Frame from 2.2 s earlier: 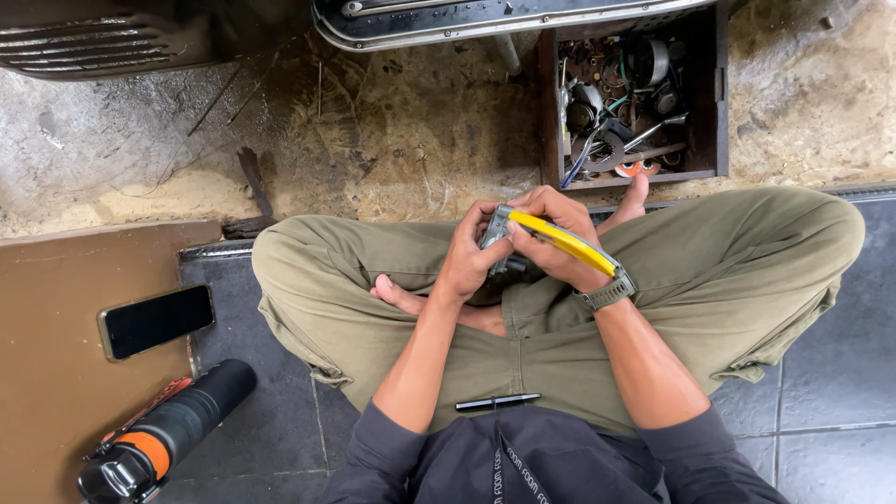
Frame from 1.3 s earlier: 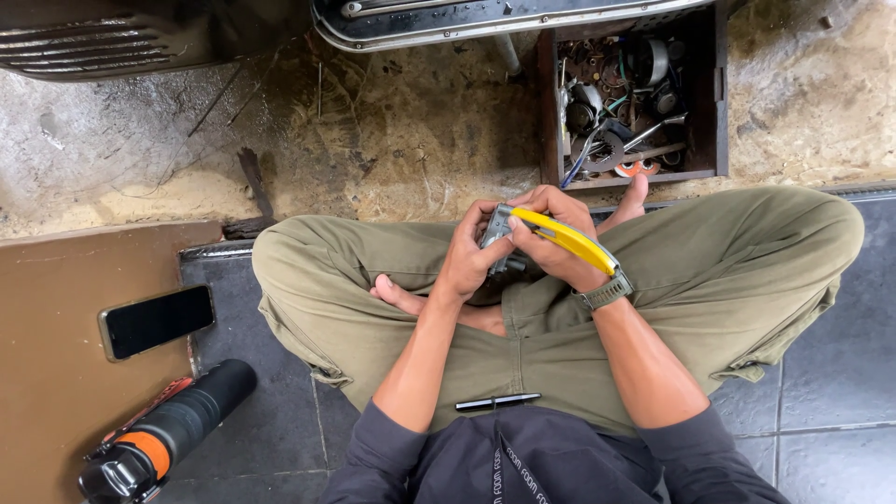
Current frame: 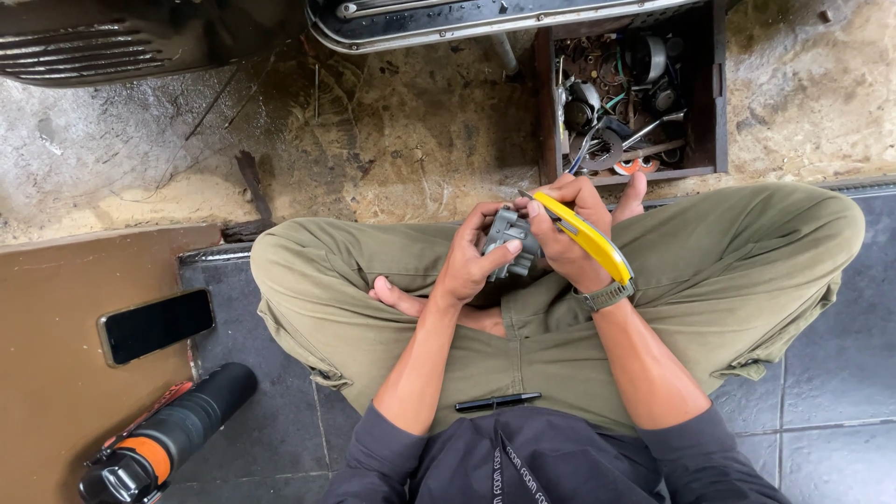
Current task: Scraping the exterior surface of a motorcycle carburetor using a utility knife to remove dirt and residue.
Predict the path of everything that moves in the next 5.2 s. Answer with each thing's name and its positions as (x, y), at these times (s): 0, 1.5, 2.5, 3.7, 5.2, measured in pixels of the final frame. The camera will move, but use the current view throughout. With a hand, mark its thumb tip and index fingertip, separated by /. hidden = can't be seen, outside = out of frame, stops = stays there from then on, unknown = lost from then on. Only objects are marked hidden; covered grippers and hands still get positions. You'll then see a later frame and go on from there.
gray metal carburetor: (511, 241) (516, 233) (497, 222) (495, 214) (491, 217)
yellow utility knife: (585, 234) (593, 241) (564, 289) (558, 278) (573, 274)
left hand: (521, 248)/(515, 213) (534, 255)/(507, 220) (525, 231)/(502, 211) (524, 227)/(500, 208) (515, 221)/(504, 213)
right hand: (533, 203)/(546, 203) (542, 201)/(558, 201) (512, 256)/(520, 247) (503, 250)/(514, 244) (512, 248)/(523, 246)

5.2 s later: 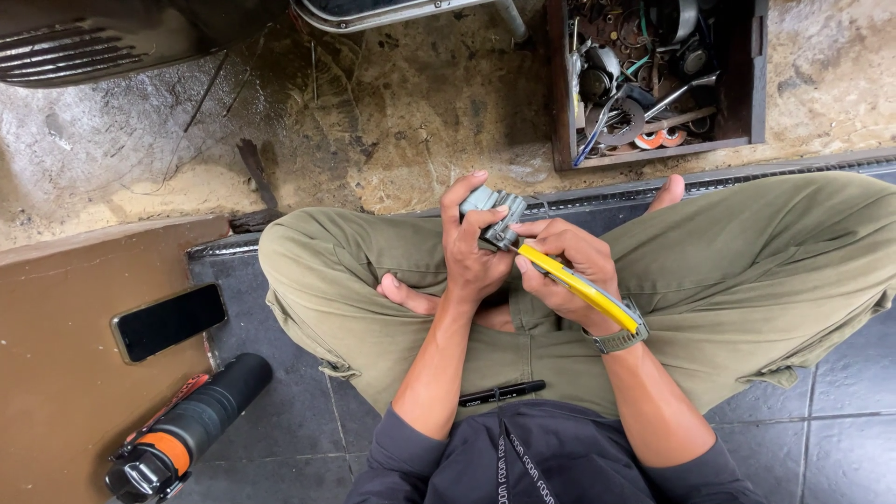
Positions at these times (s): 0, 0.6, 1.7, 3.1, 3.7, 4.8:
yellow utility knife: (582, 287) (579, 281) (565, 287) (559, 288) (552, 294) (552, 293)
left hand: (522, 219)/(508, 214) (522, 222)/(507, 212) (529, 230)/(502, 211) stops

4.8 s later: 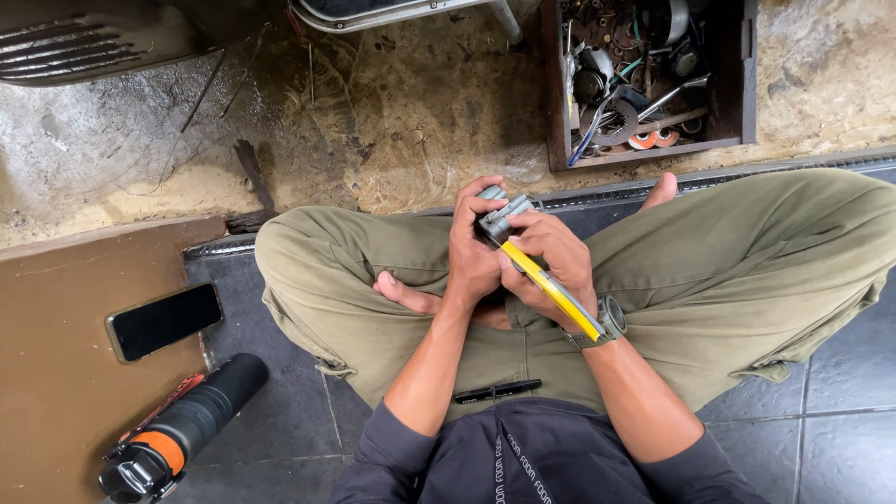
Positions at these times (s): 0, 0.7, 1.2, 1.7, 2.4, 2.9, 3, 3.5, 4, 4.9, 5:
yellow utility knife: (552, 287) (561, 285) (566, 283) stops
left hand: (530, 230)/(504, 206) (533, 231)/(506, 205) (530, 228)/(507, 207) (525, 222)/(503, 205) (517, 216)/(501, 203) stops
right hand: (498, 251)/(513, 245) (505, 250)/(519, 242) (514, 244)/(526, 238) (507, 250)/(521, 244) (514, 247)/(528, 243) (510, 246)/(525, 242) (513, 246)/(526, 243) (512, 247)/(525, 243) (512, 247)/(525, 243) (516, 244)/(526, 238) (507, 251)/(521, 243)

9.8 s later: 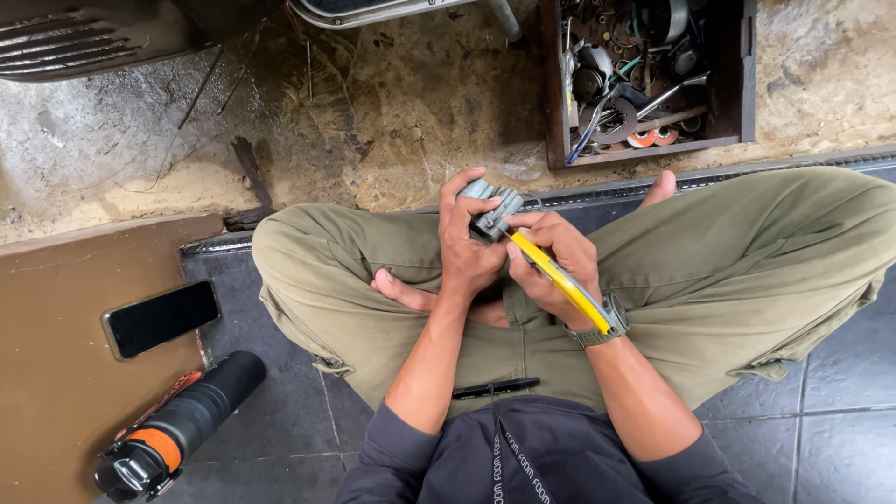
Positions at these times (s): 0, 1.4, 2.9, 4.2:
yellow utility knife: (563, 280) (561, 282) (584, 264) (598, 251)
left hand: (517, 221)/(498, 205) (522, 225)/(499, 206) (507, 215)/(509, 207) (510, 220)/(517, 212)
right hand: (508, 244)/(522, 242) (506, 246)/(519, 244) (522, 242)/(539, 241) (531, 233)/(545, 236)

